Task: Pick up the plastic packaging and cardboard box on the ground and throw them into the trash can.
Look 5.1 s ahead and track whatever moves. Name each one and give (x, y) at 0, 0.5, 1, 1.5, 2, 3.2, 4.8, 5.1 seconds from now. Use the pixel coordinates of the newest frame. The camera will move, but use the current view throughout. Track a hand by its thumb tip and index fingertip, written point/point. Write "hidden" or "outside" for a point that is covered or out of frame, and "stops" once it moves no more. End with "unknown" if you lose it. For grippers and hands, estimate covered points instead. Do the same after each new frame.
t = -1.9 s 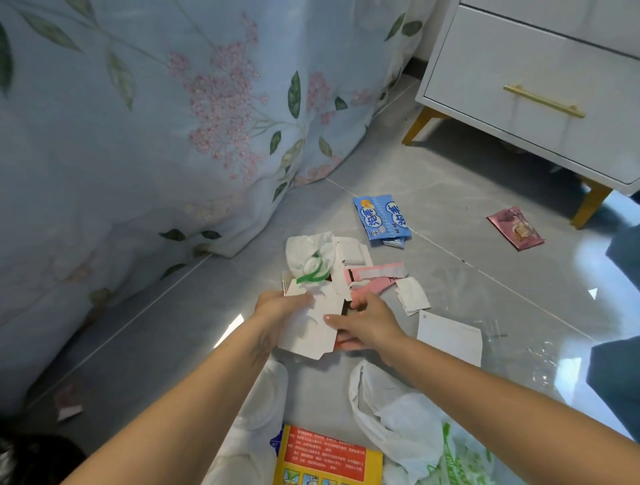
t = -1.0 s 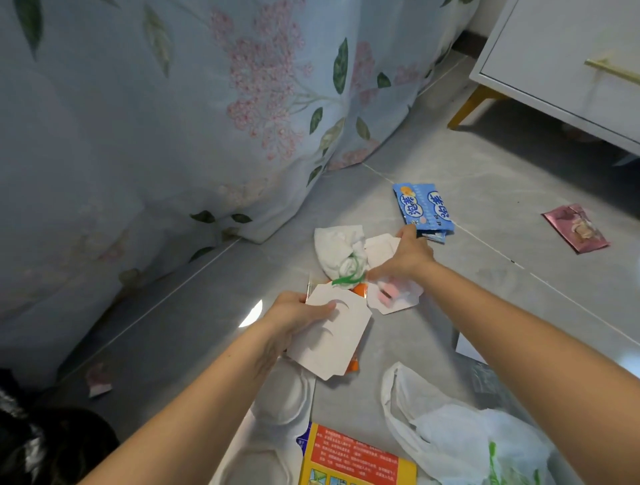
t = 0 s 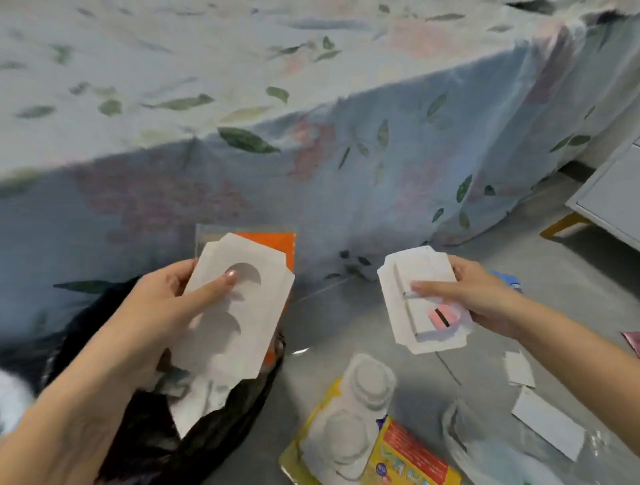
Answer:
white cardboard insert with round holes and orange wrapper: (234, 308) (155, 386) (133, 415) (133, 415) hidden hidden hidden hidden
white cardboard insert with pink strip: (424, 300) (337, 297) (308, 302) (161, 358) (190, 404) stops
left hand: (242, 278)/(243, 279) (169, 358)/(155, 370) (154, 331)/(157, 325) (34, 332)/(44, 316) (142, 317)/(147, 330) (399, 408)/(357, 375) unknown
right hand: (415, 288)/(412, 271) (337, 289)/(331, 272) (303, 301)/(309, 271) (131, 365)/(151, 338) (197, 296)/(197, 286) (541, 436)/(561, 399) unknown

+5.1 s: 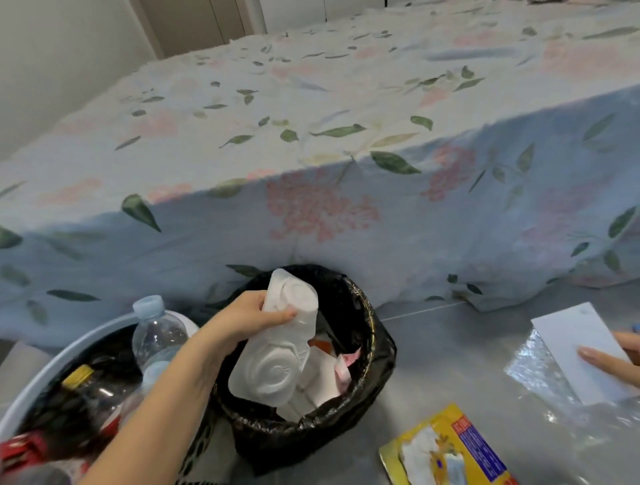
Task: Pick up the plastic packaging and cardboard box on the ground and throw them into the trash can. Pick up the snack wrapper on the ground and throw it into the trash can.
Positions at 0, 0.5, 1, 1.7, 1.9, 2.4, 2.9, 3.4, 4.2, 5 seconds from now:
white card with clear plastic wrap: hidden hidden (407, 263) (299, 379) (299, 379) hidden hidden hidden hidden hidden
large yellow snack bag: (445, 455) (445, 455) (445, 455) (445, 455) (445, 455) (445, 455) outside (534, 439) (567, 415) (565, 454)

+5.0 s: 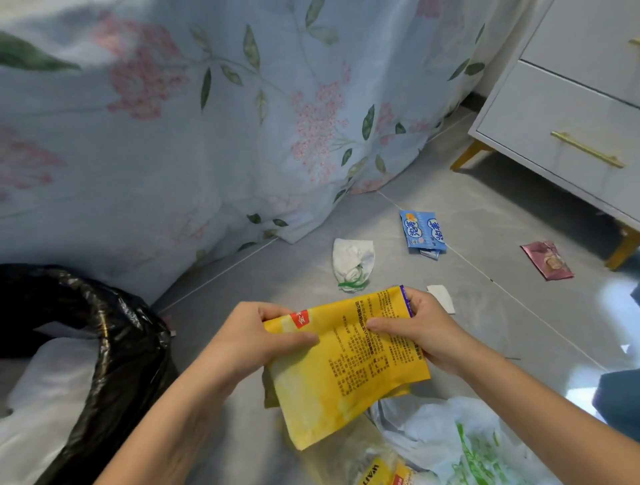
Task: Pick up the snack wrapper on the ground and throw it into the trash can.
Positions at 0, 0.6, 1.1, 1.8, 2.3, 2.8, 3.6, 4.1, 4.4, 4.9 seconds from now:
large yellow snack bag: (345, 362) outside (80, 411) (21, 320) stops
white plastic bag with green print: (460, 445) (460, 445) (460, 445) (460, 445) (460, 445) (463, 468) (466, 408) (390, 310) (123, 232) outside
small white and green tissue wrapper: (353, 264) (353, 264) (353, 264) (353, 264) (353, 264) (353, 264) (364, 272) (335, 167) hidden hidden
right hand: (367, 323)/(367, 306) outside (23, 371)/(59, 326) (225, 255)/(236, 252) (453, 350)/(452, 332) (450, 455)/(442, 402) (461, 402)/(462, 399) (396, 292)/(394, 284) (171, 211)/(155, 193) outside/(15, 359)

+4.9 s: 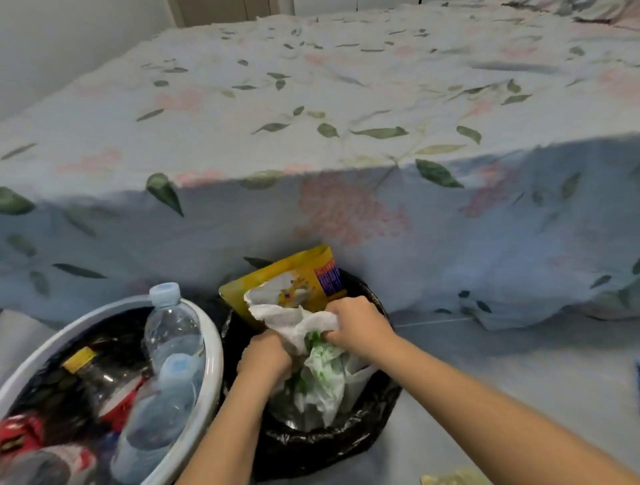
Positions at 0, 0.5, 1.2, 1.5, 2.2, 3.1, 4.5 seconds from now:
white plastic bag with green print: (318, 365) (312, 371) (350, 382) (350, 382) (350, 382) (350, 382) hidden
pale yellow plastic pouch: (450, 479) (450, 479) (450, 479) outside outside (303, 369) hidden
yellow panda snack packet: outside outside outside outside outside (375, 309) hidden
left hand: (296, 350)/(283, 342) (307, 327)/(287, 317) outside/(502, 454) outside (532, 474)/(511, 452) (301, 343)/(287, 346) (596, 395)/(584, 394)
right hand: (325, 330)/(332, 328) (340, 352)/(338, 330) outside outside outside (366, 299)/(367, 296) outside

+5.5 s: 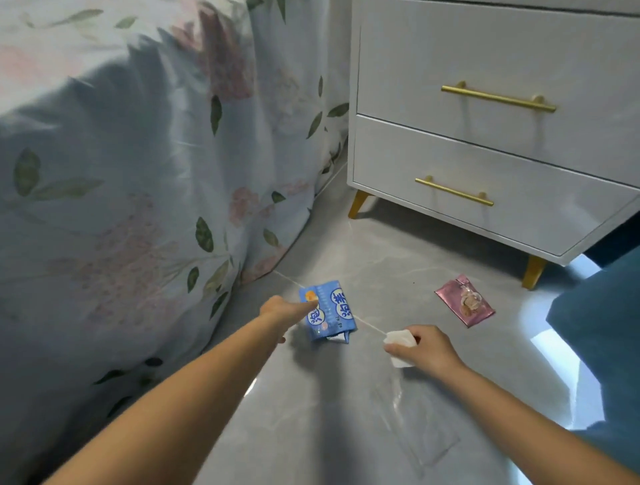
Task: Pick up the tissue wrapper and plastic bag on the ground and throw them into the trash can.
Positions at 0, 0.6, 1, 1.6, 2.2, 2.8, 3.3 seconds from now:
blue snack wrapper: (327, 310) (340, 311) (346, 309) (325, 304) hidden outside outside
small folded white paper: (401, 348) (464, 321) (464, 300) (421, 299) outside outside outside
pink snack wrapper: (465, 300) (465, 300) (457, 301) (410, 300) outside outside outside
left hand: (317, 300)/(294, 312) (351, 313)/(332, 312) (356, 313)/(342, 311) (336, 311)/(325, 306) unknown
right hand: (384, 348)/(401, 351) (448, 316)/(458, 316) (444, 297)/(474, 288) (403, 295)/(414, 294) outside outside outside

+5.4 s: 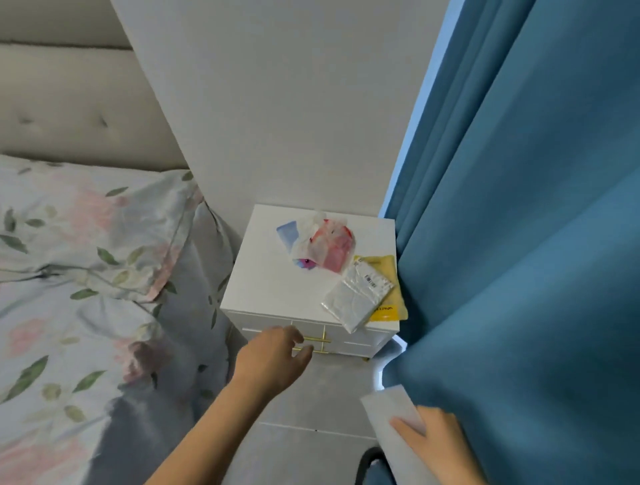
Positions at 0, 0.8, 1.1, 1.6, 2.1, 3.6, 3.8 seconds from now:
clear plastic sleeve: (398, 432) (371, 380) (363, 364) (163, 409) outside outside outside
white bubble mailer with label: (357, 295) (367, 293) (315, 278) outside outside outside outside
left hand: (312, 344)/(304, 336) (362, 297)/(348, 300) (314, 285)/(305, 293) outside outside outside outside

